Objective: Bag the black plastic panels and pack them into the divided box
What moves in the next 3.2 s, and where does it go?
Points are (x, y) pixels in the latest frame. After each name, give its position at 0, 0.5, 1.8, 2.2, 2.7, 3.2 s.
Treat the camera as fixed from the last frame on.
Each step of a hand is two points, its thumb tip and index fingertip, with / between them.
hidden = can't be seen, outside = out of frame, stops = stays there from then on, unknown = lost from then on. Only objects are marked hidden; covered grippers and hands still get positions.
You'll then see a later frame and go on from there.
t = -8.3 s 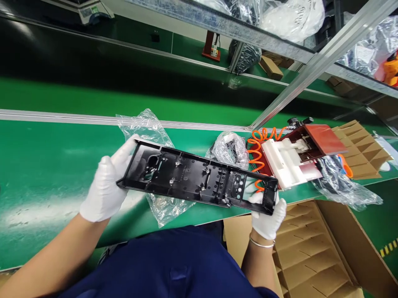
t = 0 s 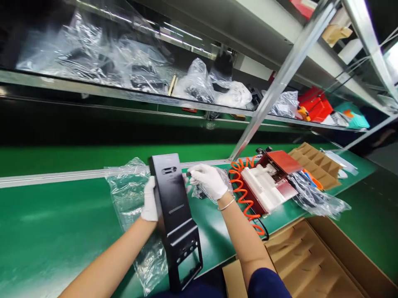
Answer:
black plastic panel: (175, 215) (175, 217) (175, 219) (174, 219) (165, 212) (269, 211)
small black plastic insert: (188, 175) (182, 168) (175, 169) hidden hidden hidden
left hand: (156, 175)/(176, 171) (155, 177)/(171, 174) (154, 177)/(171, 173) (154, 179)/(167, 176) (131, 173)/(160, 167) (214, 227)/(213, 216)
right hand: (191, 172)/(190, 171) (180, 167)/(181, 170) (172, 166)/(180, 161) (158, 168)/(163, 164) (188, 186)/(184, 176) (297, 257)/(291, 252)

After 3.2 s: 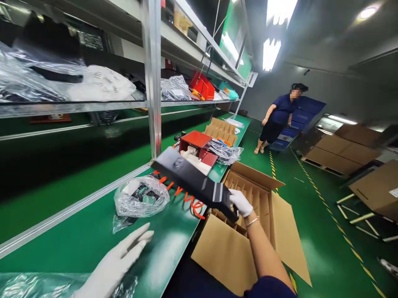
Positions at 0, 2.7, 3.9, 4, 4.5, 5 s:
black plastic panel: (198, 184) (203, 168) stops

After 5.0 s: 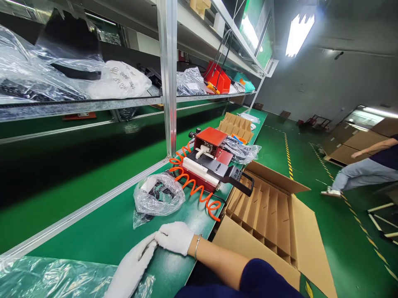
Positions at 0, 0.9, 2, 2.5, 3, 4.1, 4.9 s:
black plastic panel: (221, 170) (221, 170) (241, 184) (234, 209) (40, 272) (63, 207) outside
right hand: (155, 237)/(161, 241) (154, 237)/(160, 242) (278, 201)/(275, 191) (285, 199)/(283, 173) (128, 234)/(116, 207) (97, 267)/(118, 222) outside/(74, 262)

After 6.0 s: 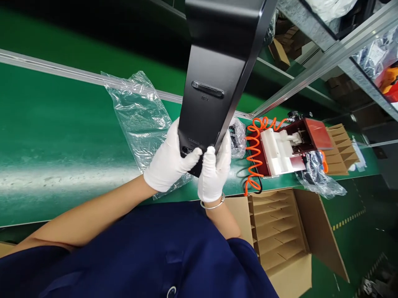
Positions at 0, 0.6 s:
left hand: (204, 151)/(185, 115) (201, 142)/(186, 117)
right hand: (208, 148)/(227, 129) (203, 141)/(220, 125)

